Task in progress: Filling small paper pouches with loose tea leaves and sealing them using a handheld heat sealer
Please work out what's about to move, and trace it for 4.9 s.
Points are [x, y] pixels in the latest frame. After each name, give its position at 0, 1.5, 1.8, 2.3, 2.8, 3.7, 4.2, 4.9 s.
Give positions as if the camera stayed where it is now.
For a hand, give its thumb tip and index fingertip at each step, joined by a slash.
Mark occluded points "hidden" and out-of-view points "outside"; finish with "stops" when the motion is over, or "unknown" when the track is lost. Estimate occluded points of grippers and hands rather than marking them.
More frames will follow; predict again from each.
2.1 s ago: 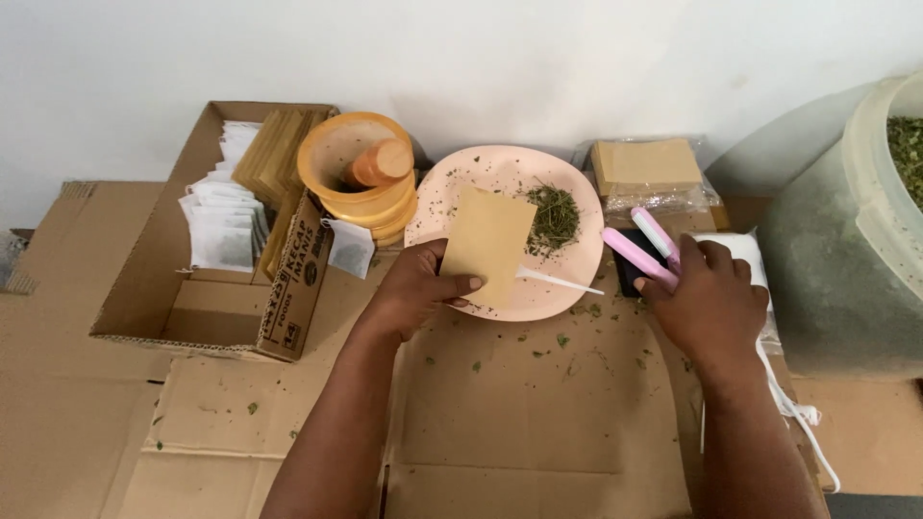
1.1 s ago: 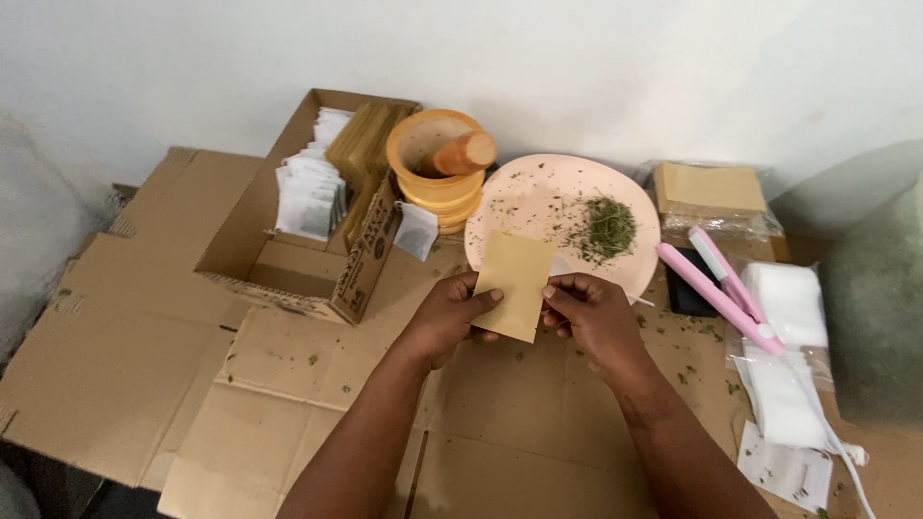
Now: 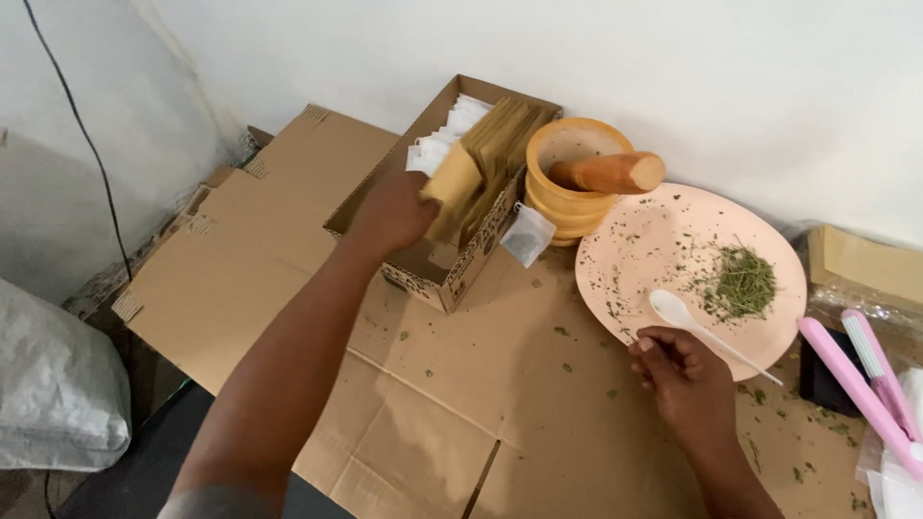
brown kraft paper pouch: [453, 187] [480, 208] stops
white filled tea bag: [437, 193] [437, 193] [437, 193] [437, 193] [437, 193] [445, 183] [503, 230] [677, 322]
left hand: [434, 202]/[423, 203] [472, 201]/[470, 200] [461, 192]/[456, 196] [406, 210]/[424, 174] [412, 206]/[423, 189] [394, 179]/[433, 168] [519, 180]/[539, 175] [674, 302]/[662, 230]
right hand: [646, 342]/[638, 335] [646, 344]/[639, 339] [643, 346]/[638, 338] [647, 344]/[639, 341] [649, 344]/[641, 338] [647, 345]/[641, 338] [651, 346]/[645, 335] [681, 334]/[673, 329]

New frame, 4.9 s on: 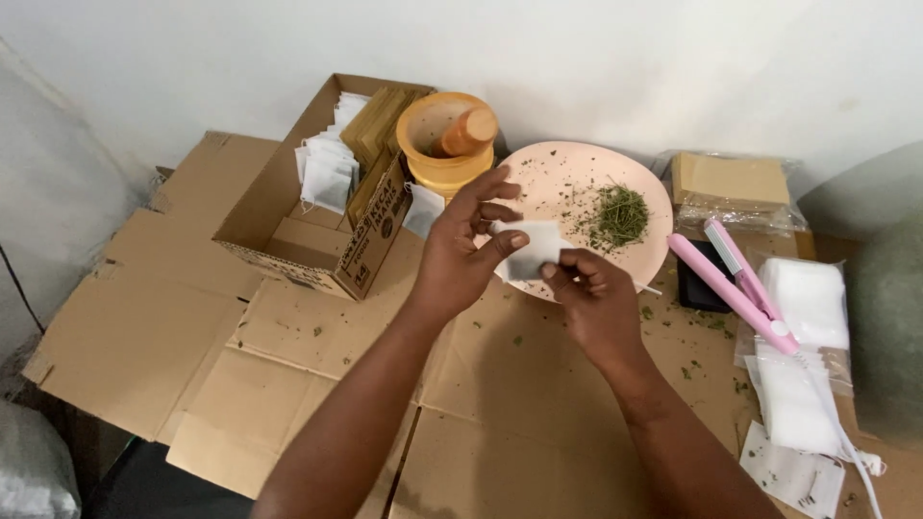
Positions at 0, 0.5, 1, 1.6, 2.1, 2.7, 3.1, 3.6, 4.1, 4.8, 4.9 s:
white filled tea bag: [528, 249] [555, 248] [555, 251] [548, 252] [549, 253] [548, 252] [551, 250] [550, 249] [545, 246] [534, 238] [539, 241]
left hand: [529, 234]/[506, 172] [536, 263]/[534, 236] [531, 255]/[540, 244] [545, 265]/[544, 250] [540, 261]/[539, 255] [536, 257]/[539, 246] [537, 259]/[539, 242] [539, 260]/[538, 243] [522, 256]/[522, 248] [504, 250]/[510, 245] [506, 252]/[513, 251]
right hand: [550, 265]/[544, 262] [565, 248]/[560, 248] [566, 249]/[557, 246] [567, 249]/[565, 246] [569, 251]/[564, 248] [566, 254]/[567, 248] [568, 256]/[570, 248] [569, 256]/[570, 250] [567, 251]/[576, 221] stops

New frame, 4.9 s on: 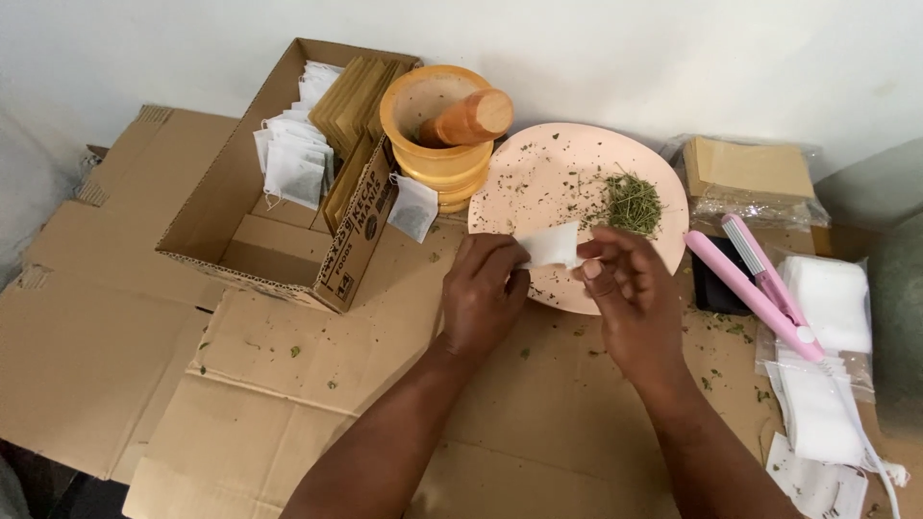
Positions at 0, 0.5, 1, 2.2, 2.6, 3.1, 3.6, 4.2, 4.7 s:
pink handheld heat sealer: [757, 291] [757, 291] [757, 291] [756, 288] [873, 256] [599, 260] [589, 263] stops
white filled tea bag: [549, 245] [566, 252] [547, 273] [527, 243] [529, 242] [526, 256] stops
left hand: [514, 260]/[523, 259] [523, 283]/[525, 224] [546, 283]/[543, 235] [514, 254]/[512, 231] [515, 253]/[516, 231] [521, 256]/[521, 237] [525, 259]/[520, 242] stops
right hand: [590, 262]/[593, 232] [584, 263]/[576, 259] [579, 270]/[573, 282] [751, 324]/[774, 276] [850, 280]/[868, 254] [608, 281]/[616, 231] [589, 280]/[603, 243] [597, 276]/[606, 245] [598, 273]/[606, 246]

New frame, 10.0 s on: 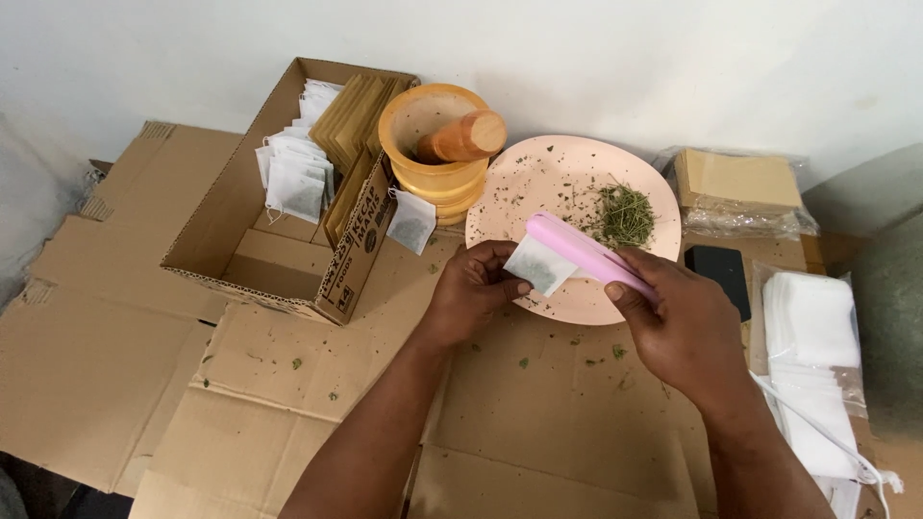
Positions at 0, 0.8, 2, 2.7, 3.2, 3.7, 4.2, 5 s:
pink handheld heat sealer: [603, 265] [593, 270] [754, 295] [753, 295] [764, 306] stops
white filled tea bag: [542, 264] [536, 270] [534, 267] [517, 269] [514, 291] [509, 304] stops
left hand: [535, 284]/[530, 252] [529, 271]/[527, 250] [520, 276]/[520, 254] [505, 277]/[502, 255] [510, 290]/[506, 272] [489, 305]/[491, 283] [483, 298]/[482, 275] [483, 289]/[478, 271]
right hand: [612, 280]/[620, 246] [603, 284]/[611, 251] [752, 314]/[772, 291] [738, 317]/[778, 290] [552, 299]/[558, 263] [539, 289]/[537, 278] [538, 293]/[538, 285] [631, 239]/[631, 236]

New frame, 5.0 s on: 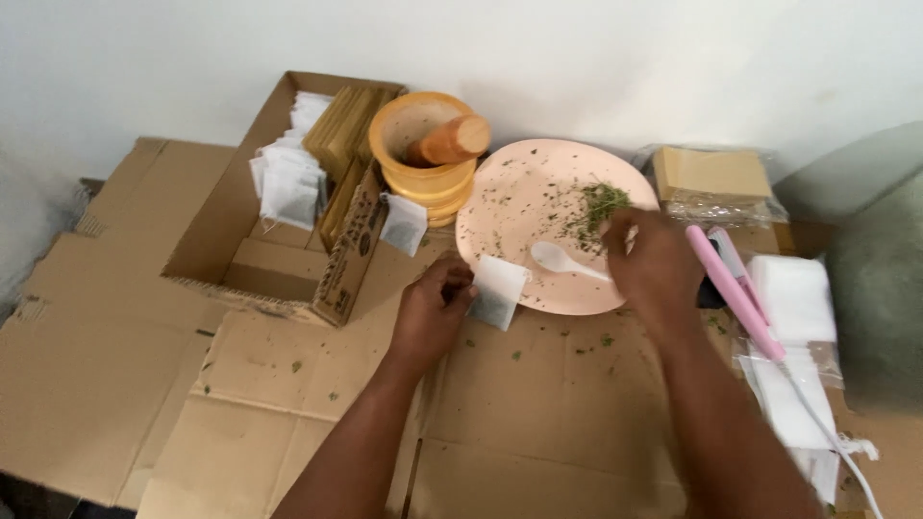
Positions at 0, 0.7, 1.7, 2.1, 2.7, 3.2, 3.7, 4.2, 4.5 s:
brown kraft paper pouch: [712, 172] [732, 167] [561, 235] [566, 221] [554, 192] [565, 188] [561, 193] [563, 196] [567, 198]
left hand: [472, 285]/[467, 269] [469, 288]/[466, 268] [501, 246]/[511, 223] [516, 221]/[521, 194] [520, 194]/[532, 159] [564, 250]/[571, 152] [554, 239]/[567, 157] [552, 238]/[569, 158] [549, 239]/[574, 163]
right hand: [610, 231]/[610, 229] [654, 194]/[660, 196] [569, 286]/[559, 271] [618, 223]/[636, 180] [592, 201]/[601, 169] [587, 197]/[602, 184] [579, 206]/[591, 185] [588, 210]/[592, 192] [596, 211]/[598, 195]

